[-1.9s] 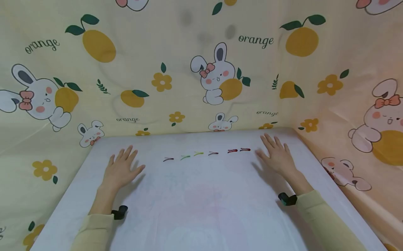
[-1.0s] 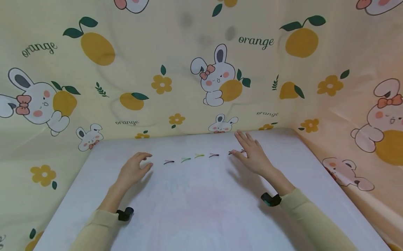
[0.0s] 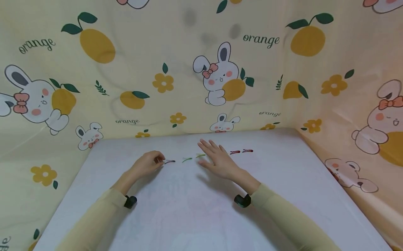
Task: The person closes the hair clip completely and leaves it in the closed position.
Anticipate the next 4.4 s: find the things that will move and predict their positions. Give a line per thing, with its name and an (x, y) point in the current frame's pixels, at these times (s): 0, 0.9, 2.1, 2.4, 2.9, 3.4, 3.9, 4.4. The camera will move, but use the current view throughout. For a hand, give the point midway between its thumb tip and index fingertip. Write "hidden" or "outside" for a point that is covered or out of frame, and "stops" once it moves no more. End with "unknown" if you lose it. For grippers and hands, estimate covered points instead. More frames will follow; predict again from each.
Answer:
dark red snap hair clip: (169, 161) (170, 161) (172, 156) (175, 154) (187, 152) (200, 151) (205, 155) (205, 156)
left hand: (167, 162) (170, 163) (171, 158) (173, 156) (186, 154) (200, 151) (205, 155) (205, 157)
right hand: (203, 152) (188, 160) (178, 156) (181, 155) (193, 152) (208, 153) (211, 155) (211, 156)

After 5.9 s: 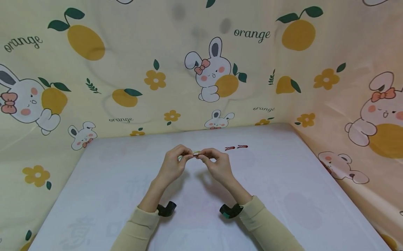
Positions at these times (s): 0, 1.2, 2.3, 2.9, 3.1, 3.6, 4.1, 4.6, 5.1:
dark red snap hair clip: (196, 155) (190, 155) (170, 152) (168, 160) (169, 163) (168, 166) (168, 166) stops
left hand: (197, 156) (192, 157) (172, 153) (170, 161) (170, 164) (169, 166) (169, 167) (169, 167) (171, 158)
right hand: (203, 156) (197, 154) (176, 152) (175, 160) (174, 163) (174, 166) (174, 166) (176, 164) (183, 157)

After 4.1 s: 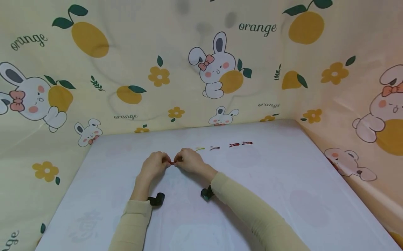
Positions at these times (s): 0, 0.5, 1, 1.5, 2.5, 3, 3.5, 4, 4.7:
green snap hair clip: hidden hidden (186, 154) (186, 154) (188, 153) (188, 150) (191, 149) (194, 148) (200, 147)
left hand: (174, 164) (174, 164) (176, 155) (184, 151) (187, 153) (186, 151) (190, 151) (194, 150) (201, 146)
right hand: (178, 163) (180, 161) (187, 154) (198, 148) (195, 150) (195, 150) (196, 149) (201, 148) (207, 147)

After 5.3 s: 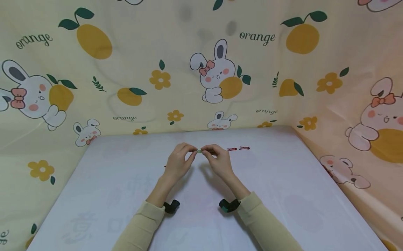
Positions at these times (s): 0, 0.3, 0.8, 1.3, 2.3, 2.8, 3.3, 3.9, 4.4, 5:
green snap hair clip: (199, 151) (198, 152) (197, 154) (196, 155) (198, 155) (199, 154) (200, 154) (198, 154) (195, 154) (189, 156)
left hand: (200, 151) (199, 152) (198, 155) (198, 155) (199, 155) (200, 155) (201, 156) (199, 155) (195, 154) (189, 156)
right hand: (207, 150) (205, 151) (203, 154) (203, 155) (204, 154) (205, 153) (206, 152) (204, 153) (200, 153) (194, 156)

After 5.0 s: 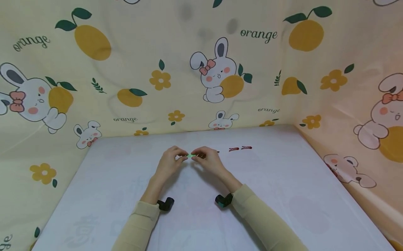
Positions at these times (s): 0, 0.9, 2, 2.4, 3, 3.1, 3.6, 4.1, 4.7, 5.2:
green snap hair clip: (190, 156) (186, 164) (185, 166) (189, 166) (189, 166) (189, 166) hidden hidden hidden hidden
left hand: (191, 157) (186, 165) (187, 166) (189, 159) (196, 151) (197, 151) (200, 151) stops
right hand: (196, 156) (191, 164) (192, 165) (195, 159) (207, 148) (208, 147) (211, 145) (209, 145) (208, 150) (207, 150)

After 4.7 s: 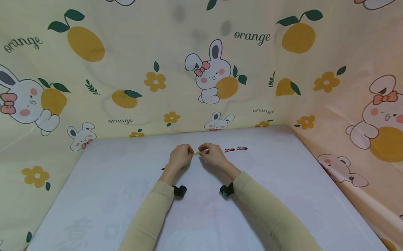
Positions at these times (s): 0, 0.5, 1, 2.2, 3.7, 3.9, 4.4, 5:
yellow snap hair clip: (196, 153) (197, 151) (198, 150) (201, 146) (200, 150) stops
left hand: (196, 154) (196, 152) (199, 151) (201, 146) (200, 150) stops

